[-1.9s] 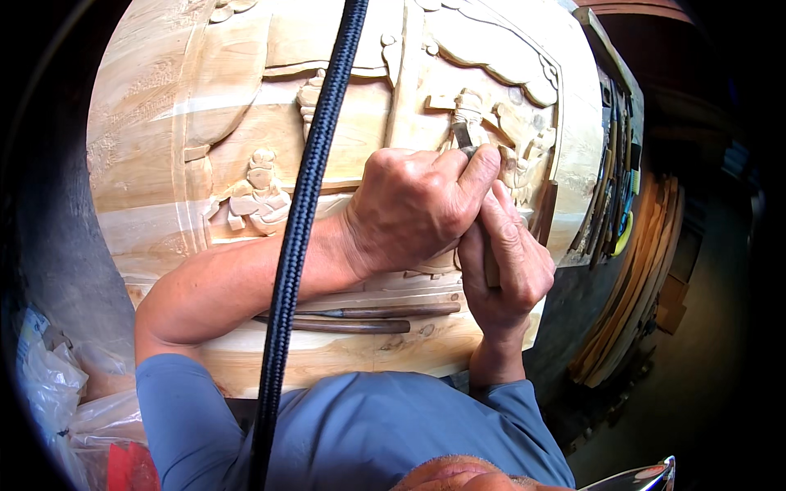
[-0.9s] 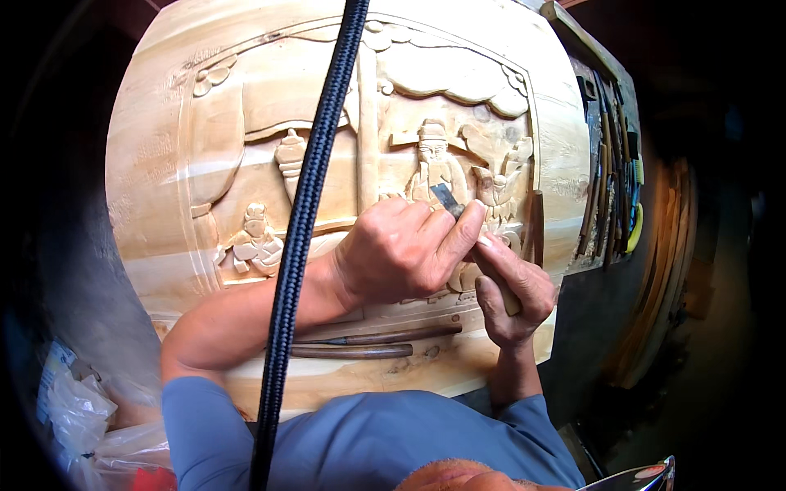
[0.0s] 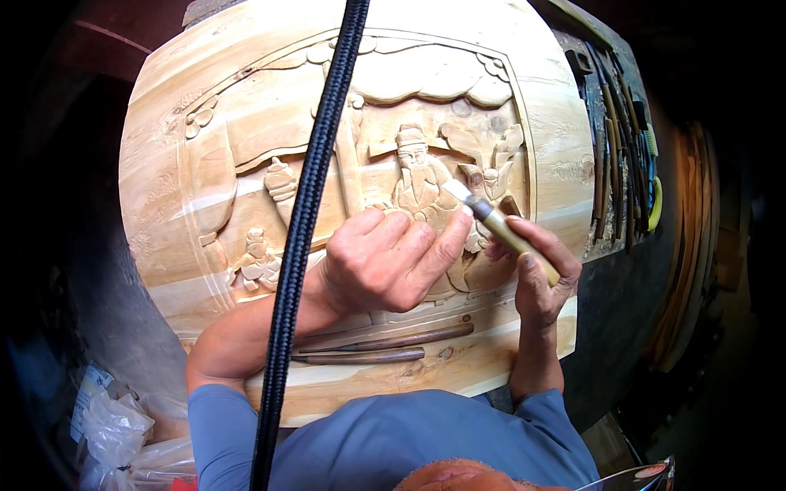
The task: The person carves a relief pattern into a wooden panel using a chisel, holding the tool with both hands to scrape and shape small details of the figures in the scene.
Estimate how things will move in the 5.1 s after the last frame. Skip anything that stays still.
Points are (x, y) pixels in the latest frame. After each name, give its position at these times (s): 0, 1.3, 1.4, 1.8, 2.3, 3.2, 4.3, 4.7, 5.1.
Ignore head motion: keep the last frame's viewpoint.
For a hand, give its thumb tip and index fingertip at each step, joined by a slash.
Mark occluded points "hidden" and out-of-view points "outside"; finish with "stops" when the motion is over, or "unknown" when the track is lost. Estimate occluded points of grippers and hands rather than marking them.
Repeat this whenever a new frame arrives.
flat chisel with pale yellow-green handle: (501, 230) (474, 249) (466, 250) (480, 258) (486, 263) (507, 296) (499, 294) (499, 271) (526, 252)
left hand: (446, 234)/(459, 209) (419, 227)/(457, 210) (420, 231)/(458, 213) (452, 263)/(492, 244) (452, 252)/(485, 226) (407, 355)/(421, 343) (410, 342)/(435, 327) (466, 298)/(513, 272) (472, 249)/(492, 220)
right hand: (519, 255)/(510, 217) (471, 273)/(475, 229) (474, 278)/(478, 240) (507, 276)/(493, 249) (496, 296)/(504, 260) (509, 306)/(518, 297) (502, 306)/(511, 298) (511, 298)/(512, 264) (518, 267)/(514, 231)

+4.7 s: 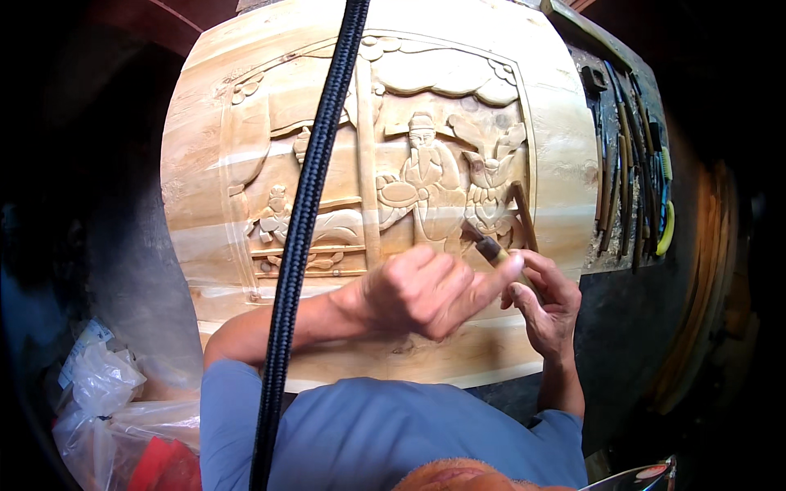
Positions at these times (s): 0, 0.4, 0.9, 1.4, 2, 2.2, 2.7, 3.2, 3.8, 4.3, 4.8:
flat chisel with pale yellow-green handle: (499, 259) (522, 234) (637, 89) (631, 93) (617, 153) (601, 148) (528, 143) (528, 156) (507, 164) (496, 159) (496, 154)
long thin gouge with brown wooden handle: (528, 228) (528, 228) (528, 228) (528, 228) (541, 255) (525, 309) (492, 342) (495, 323) (484, 309) stops
left hand: (463, 275)/(507, 251) (473, 230)/(491, 200) (464, 239)/(468, 225) (476, 239)/(491, 223) (532, 261)/(531, 254) (510, 319)/(509, 313) (480, 352)/(474, 347) (487, 340)/(484, 331) (450, 234)/(457, 190) (437, 226)/(443, 191) (438, 221)/(445, 190)
right hand: (508, 287)/(511, 253) (513, 248)/(511, 213) (639, 77)/(633, 87) (639, 85)/(627, 88) (642, 157)/(619, 142) (642, 157)/(601, 131) (593, 140)/(531, 127) (547, 144)/(521, 136) (516, 156)/(496, 147) (496, 150)/(483, 142) (498, 144)/(482, 140)

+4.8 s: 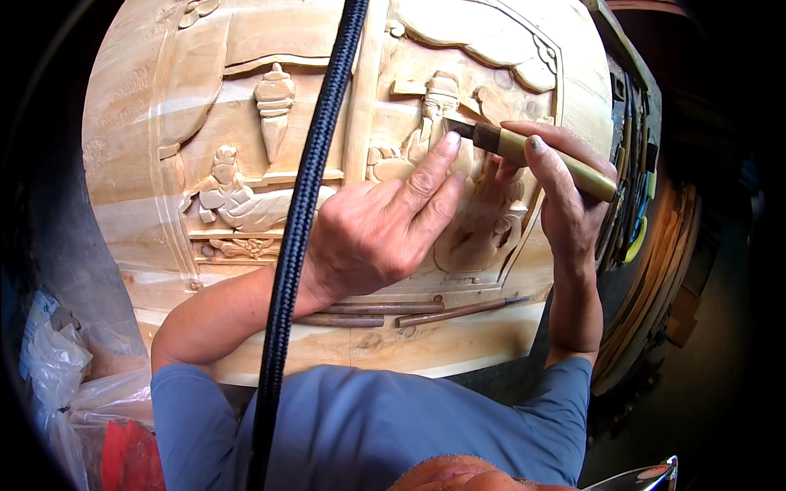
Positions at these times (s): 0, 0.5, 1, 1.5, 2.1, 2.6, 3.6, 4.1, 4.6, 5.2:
flat chisel with pale yellow-green handle: (522, 150) (524, 151) (530, 126) (544, 139) (552, 159) (534, 143) (528, 142) (530, 137) stops
left hand: (426, 207)/(445, 174) (427, 207)/(445, 174) (431, 205)/(458, 166) (436, 204)/(463, 165) (426, 213)/(458, 188) (419, 210)/(452, 181) (424, 209)/(445, 176) (426, 206)/(447, 172) (425, 209)/(445, 172) (427, 205)/(449, 166)
right hand: (533, 141)/(505, 125) (528, 138)/(507, 126) (514, 104)/(499, 104) (475, 116)/(469, 132) (600, 123)/(524, 139) (535, 110)/(513, 129) (544, 112)/(504, 118) (545, 103)/(506, 117) (540, 103)/(503, 116) (532, 101)/(498, 117)

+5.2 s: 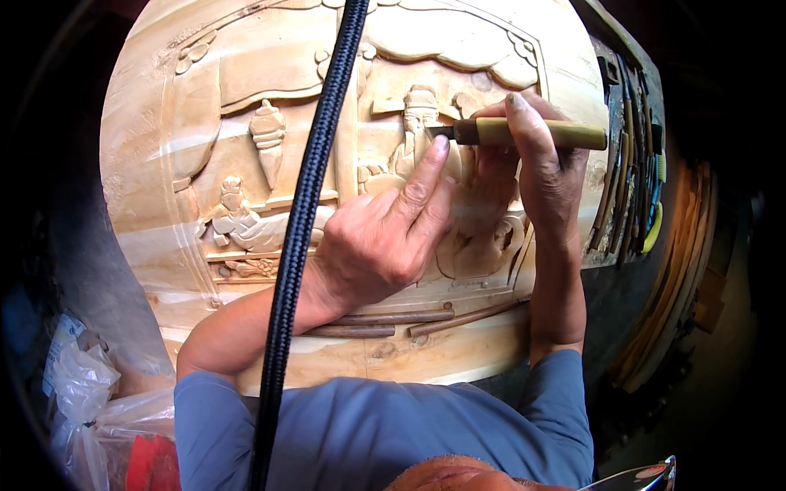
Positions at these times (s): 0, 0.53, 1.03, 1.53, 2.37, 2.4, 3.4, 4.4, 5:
flat chisel with pale yellow-green handle: (510, 131) (581, 173) (392, 152) (346, 177) (340, 163) (340, 163) (350, 158) (350, 156) (389, 171)
left hand: (427, 214)/(440, 175) (432, 242)/(441, 231) (425, 277)/(411, 202) (334, 291)/(356, 165) (357, 258)/(315, 147) (359, 258)/(319, 147) (380, 261)/(350, 160) (385, 255)/(360, 171) (408, 279)/(383, 195)
right hand: (508, 98)/(480, 120) (634, 141)/(576, 144) (351, 185)/(399, 147) (258, 219)/(286, 207) (237, 212)/(298, 180) (237, 213)/(297, 179) (240, 218)/(311, 182) (243, 222)/(307, 178) (315, 164)/(359, 176)

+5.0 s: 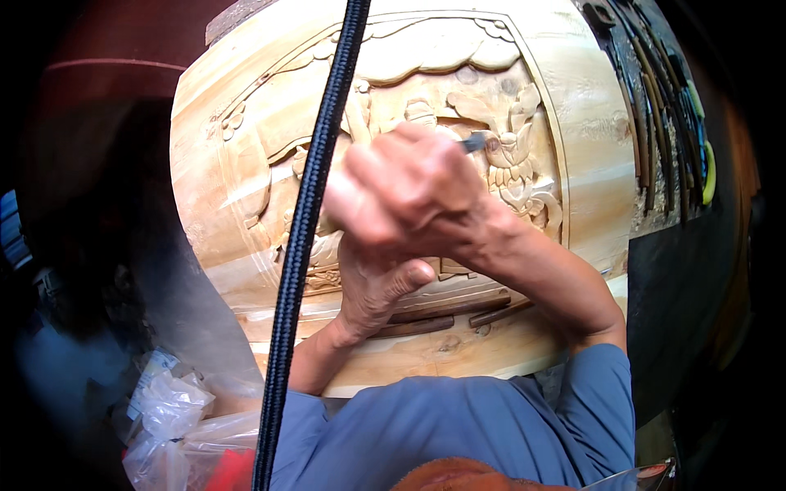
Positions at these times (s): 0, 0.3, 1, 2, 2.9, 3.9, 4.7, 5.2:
flat chisel with pale yellow-green handle: (405, 179) (574, 114) (512, 109) (488, 106) (516, 91) (350, 157) stops
left hand: (432, 265)/(405, 200) (464, 230)/(449, 187) (467, 223)/(460, 182) (465, 209)/(456, 166) (466, 217)/(461, 194) (343, 242)/(352, 148) (333, 238)/(344, 146) (330, 239)/(343, 146)
right hand: (345, 187)/(380, 189) (600, 38)/(576, 103) (595, 25)/(558, 90) (546, 15)/(528, 83) (615, 14)/(538, 72) (269, 176)/(304, 172) (257, 171)/(307, 160) (262, 171)/(320, 167)

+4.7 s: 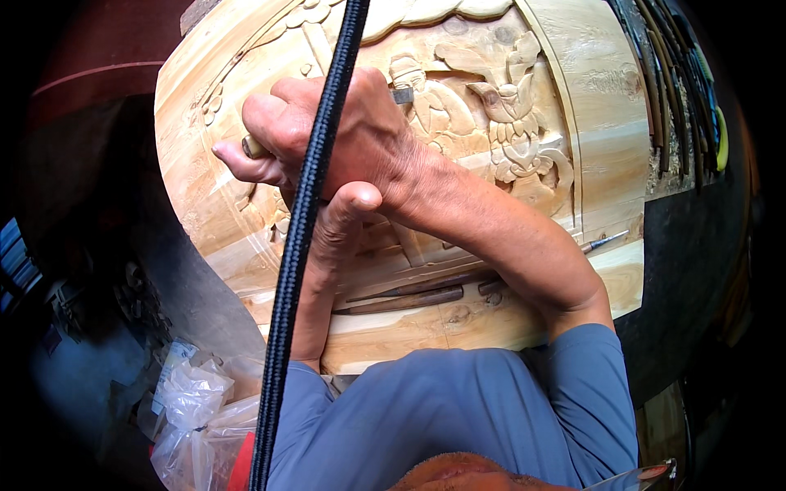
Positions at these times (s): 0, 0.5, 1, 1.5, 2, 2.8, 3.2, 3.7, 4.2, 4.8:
flat chisel with pale yellow-green handle: (334, 120) (336, 122) (343, 125) (564, 64) (557, 156) (493, 134) stops
left hand: (317, 211)/(329, 113) (314, 213)/(328, 113) (311, 219)/(331, 112) (452, 211)/(426, 149) (450, 189)/(432, 151) (479, 198)/(459, 126) stops
right hand: (236, 151)/(286, 132) (240, 150)/(299, 137) (242, 167)/(307, 144) outside/(523, 51) (672, 160)/(552, 127) (508, 166)/(494, 138) stops

